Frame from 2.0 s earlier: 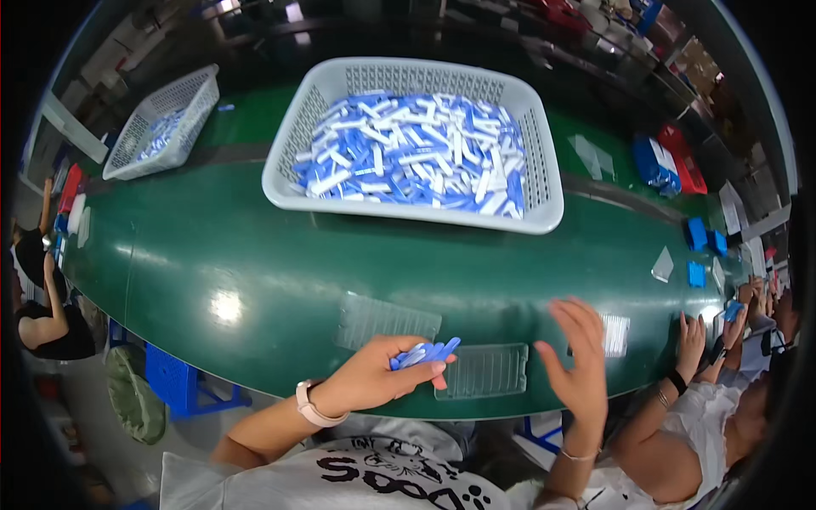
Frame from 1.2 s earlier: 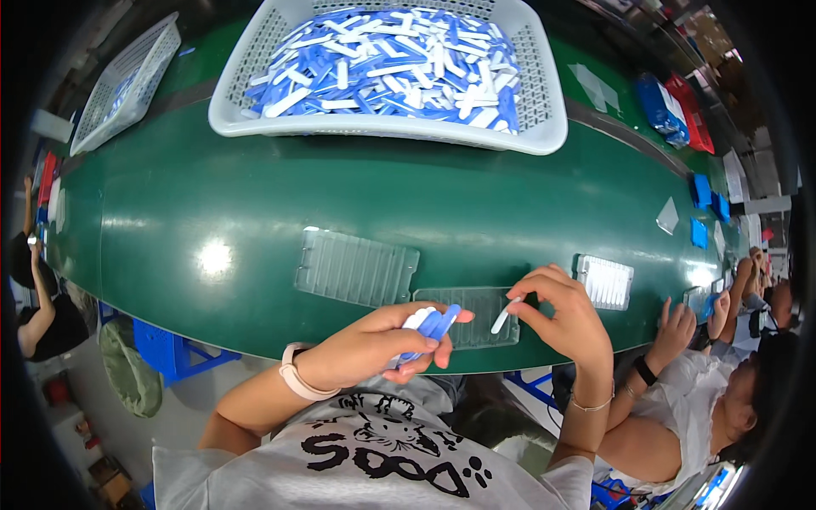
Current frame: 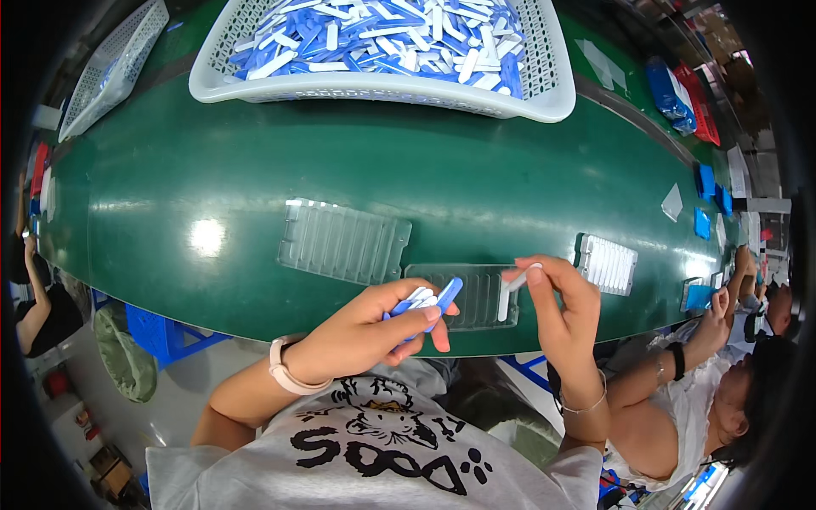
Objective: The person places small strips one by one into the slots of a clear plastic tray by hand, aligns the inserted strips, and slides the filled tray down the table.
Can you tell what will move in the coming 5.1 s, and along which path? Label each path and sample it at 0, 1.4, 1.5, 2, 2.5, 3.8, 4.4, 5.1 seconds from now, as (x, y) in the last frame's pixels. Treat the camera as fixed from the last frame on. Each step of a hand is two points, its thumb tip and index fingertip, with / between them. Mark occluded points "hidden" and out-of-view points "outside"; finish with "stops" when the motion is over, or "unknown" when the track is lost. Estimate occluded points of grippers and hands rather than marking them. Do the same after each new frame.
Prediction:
bunch of blue and white strips: (422, 302) (411, 304) (411, 304) (407, 308) (407, 305) (396, 318) (404, 312) (392, 305)
small white and blue strip: (523, 277) (492, 302) (492, 302) (492, 302) (492, 302) (492, 302) hidden hidden
small white and blue strip: hidden (499, 276) (484, 288) (471, 287) (471, 287) (471, 287) hidden hidden
small white and blue strip: hidden hidden hidden hidden (503, 280) (480, 291) hidden hidden
small white and blue strip: hidden hidden hidden hidden hidden (466, 296) (460, 275) (460, 275)
left hand: (442, 314)/(451, 315) (425, 310)/(428, 306) (424, 308)/(428, 304) (441, 315)/(433, 319) (427, 319)/(435, 304) (411, 288)/(442, 309) (428, 326)/(429, 336) (403, 315)/(408, 308)
right hand: (521, 280)/(516, 266) (513, 266)/(517, 255) (496, 273)/(499, 265) (462, 331)/(456, 301) (497, 293)/(493, 262) (479, 289)/(482, 261) (468, 310)/(457, 305) (463, 290)/(457, 270)

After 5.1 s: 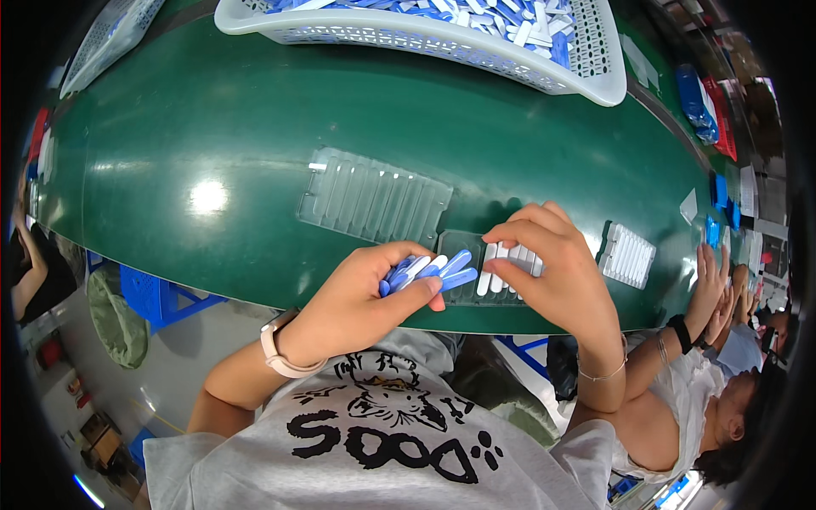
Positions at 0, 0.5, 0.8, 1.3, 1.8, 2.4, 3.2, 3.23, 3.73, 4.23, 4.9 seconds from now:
bunch of blue and white strips: (426, 273) (423, 266) (418, 258) (412, 264) (401, 264) (413, 269) (382, 271) (381, 270) (401, 277) (397, 280) (336, 247)
clear plastic slotted tray: (491, 268) (491, 268) (491, 268) (491, 268) (491, 268) (491, 268) (491, 268) (491, 268) (491, 268) (493, 270) (541, 246)
small white and blue strip: (486, 269) (474, 282) (474, 282) (474, 282) (474, 282) (474, 282) (474, 282) (474, 282) (474, 282) (481, 275) hidden
small white and blue strip: hidden hidden hidden (439, 250) (480, 226) (476, 246) (471, 270) (471, 270) (471, 270) (474, 270) hidden
left hand: (439, 284)/(442, 278) (446, 283)/(447, 285) (447, 266)/(439, 270) (431, 272)/(438, 271) (421, 274)/(427, 270) (439, 279)/(442, 274) (410, 275)/(434, 272) (410, 276)/(435, 270) (423, 290)/(448, 277) (421, 292)/(444, 282) (358, 246)/(386, 227)
right hand: (499, 263)/(496, 241) (473, 315)/(480, 296) (468, 286)/(463, 266) (471, 265)/(453, 225) (486, 234)/(474, 214) (465, 288)/(463, 267) (477, 252)/(481, 239) (478, 254)/(482, 239) (501, 270)/(502, 243) (516, 271)/(519, 238) (523, 280)/(530, 209)

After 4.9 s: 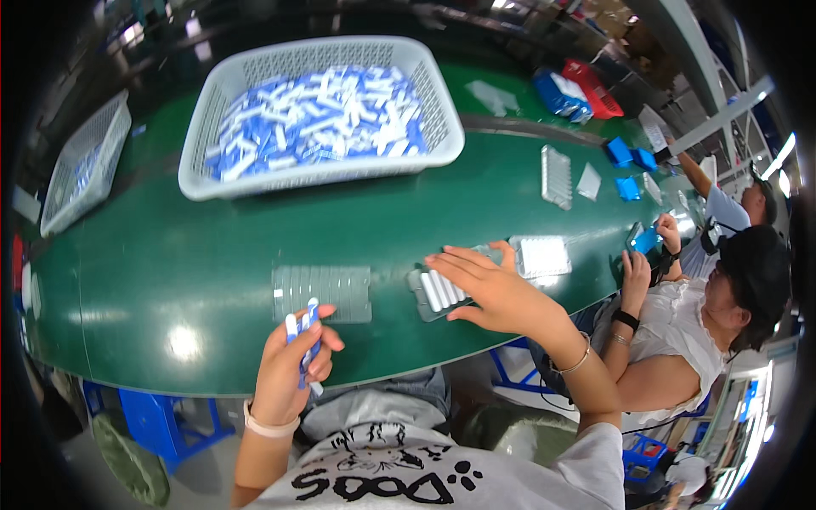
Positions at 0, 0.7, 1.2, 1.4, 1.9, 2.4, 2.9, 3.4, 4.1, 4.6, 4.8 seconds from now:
bunch of blue and white strips: (305, 335) (295, 328) (346, 343) (343, 342) (351, 348) (351, 322) (360, 324) (351, 314) (359, 324) stops
clear plastic slotted tray: (453, 286) (500, 257) stops
clear plastic slotted tray: (321, 293) (329, 297) (394, 301) stops
small white and blue strip: hidden hidden (386, 342) (420, 304) (421, 300) (421, 297) stops
small white and blue strip: hidden hidden hidden hidden (381, 316) (395, 312) (425, 301) (413, 299) stops
small white and blue strip: hidden hidden hidden hidden hidden hidden hidden hidden (408, 299) (432, 282) (431, 280)
left hand: (319, 330)/(334, 313) (307, 320)/(315, 316) (372, 343)/(372, 357) (358, 321)/(371, 341) (368, 315)/(373, 350) (376, 309)/(386, 324) (375, 296)/(386, 322) (345, 266)/(353, 286) (384, 315)/(384, 326) (385, 317)/(381, 325) (377, 318)/(375, 320)
right hand: (456, 317)/(434, 264) (378, 329)/(363, 274) (395, 357)/(381, 330) (425, 308)/(431, 300) (396, 340)/(385, 312) (413, 303)/(410, 303) (440, 297)/(445, 291) (392, 358)/(379, 347) (425, 305)/(415, 279) (431, 290)/(427, 281) (444, 277)/(432, 274)

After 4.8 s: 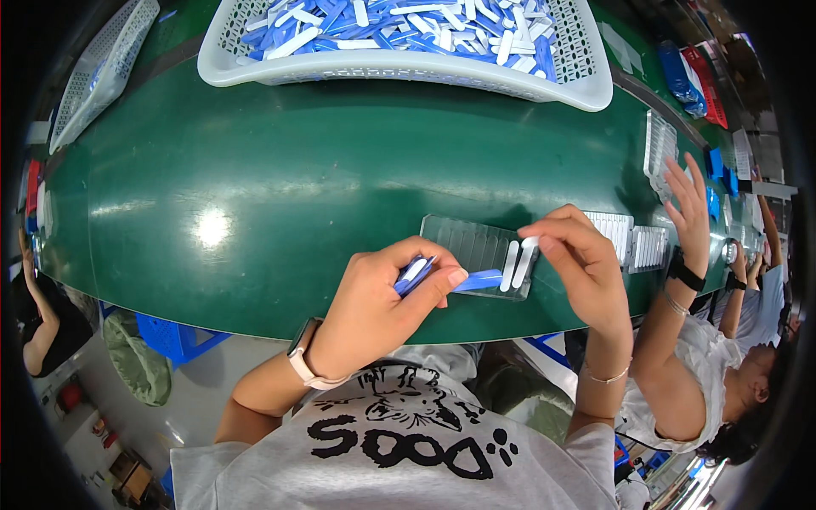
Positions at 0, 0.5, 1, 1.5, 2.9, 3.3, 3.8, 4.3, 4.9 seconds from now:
bunch of blue and white strips: (425, 277) (423, 270) (403, 268) (392, 260) (379, 255) (385, 249) (390, 260) (400, 266) (380, 271)
small white and blue strip: (529, 242) (501, 254) (500, 265) stops
small white and blue strip: hidden hidden (458, 293) (496, 257) (490, 262) stops
small white and blue strip: hidden hidden hidden (454, 266) (480, 257) stops
small white and blue strip: hidden (455, 251) (466, 260) (445, 240) (431, 232) (437, 229) (452, 245) (467, 250) (466, 254)
left hand: (454, 275)/(448, 274) (433, 277)/(436, 250) (446, 280)/(451, 266) (426, 262)/(423, 248) (420, 254)/(418, 257) (426, 248)/(421, 249) (440, 265)/(433, 268) (448, 290)/(443, 297) (402, 265)/(417, 239)
right hand: (543, 241)/(529, 233) (511, 259)/(517, 225) (493, 306)/(489, 296) (504, 253)/(505, 235) (489, 256)/(503, 224) (513, 257)/(520, 224) (478, 253)/(466, 231) (481, 253)/(477, 241) (483, 239)/(498, 227)

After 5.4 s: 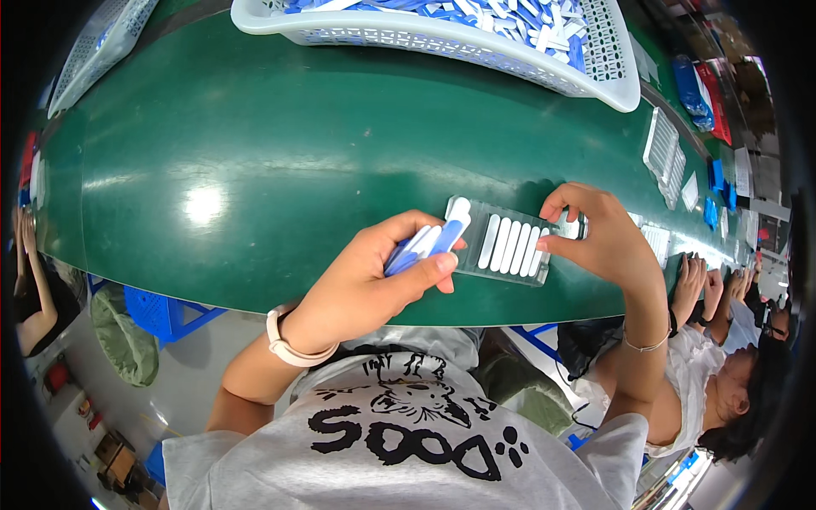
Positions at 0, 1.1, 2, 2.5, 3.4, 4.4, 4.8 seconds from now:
bunch of blue and white strips: (427, 242) (421, 245) (398, 389) (412, 300) (428, 296) (504, 302) (517, 294)
clear plastic slotted tray: (634, 224) (634, 224) (634, 224) hidden hidden (629, 220) (638, 256)
small white and blue strip: hidden (482, 253) (485, 227) stops
small white and blue strip: hidden hidden (476, 408) (591, 184) (467, 219) stops
left hand: (454, 260)/(454, 248) (433, 255)/(427, 262) (416, 366)/(433, 375) (413, 303)/(437, 280) (412, 302)/(443, 260) (486, 307)/(515, 262) (503, 300)/(524, 251)
right hand: (544, 242)/(551, 217) (481, 259)/(483, 247) (455, 397)/(453, 394) (586, 203)/(584, 195) (525, 228)/(516, 162) (612, 246)/(626, 190) (628, 254)/(634, 209)

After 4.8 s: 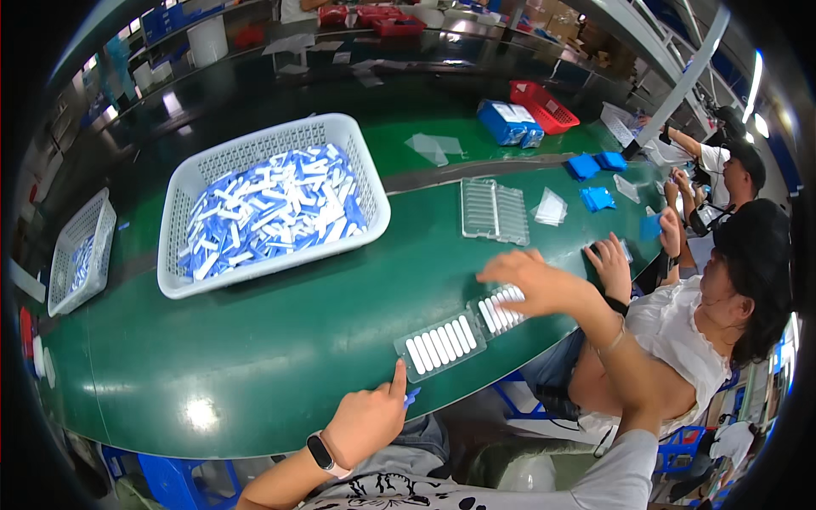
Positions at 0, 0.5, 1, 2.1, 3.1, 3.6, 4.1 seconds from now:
bunch of blue and white strips: (411, 398) (302, 394) (291, 430) (328, 401) (345, 417) (338, 420) (345, 430)
clear plastic slotted tray: (479, 208) (462, 234) (340, 369) (356, 371) stops
small white and blue strip: hidden hidden hidden (384, 393) (391, 353) (389, 364) (371, 367)
left hand: (402, 407)/(398, 367) (315, 393)/(321, 393) (303, 430)/(312, 433) (333, 394)/(354, 401) (348, 414)/(369, 420) (341, 421)/(359, 420) (357, 426)/(363, 415)
right hand: (507, 311)/(484, 277) (489, 241)/(457, 214) (367, 390)/(344, 340) (401, 416)/(397, 418) (404, 345)/(403, 340) (399, 370)/(394, 336) (380, 420)/(372, 413)

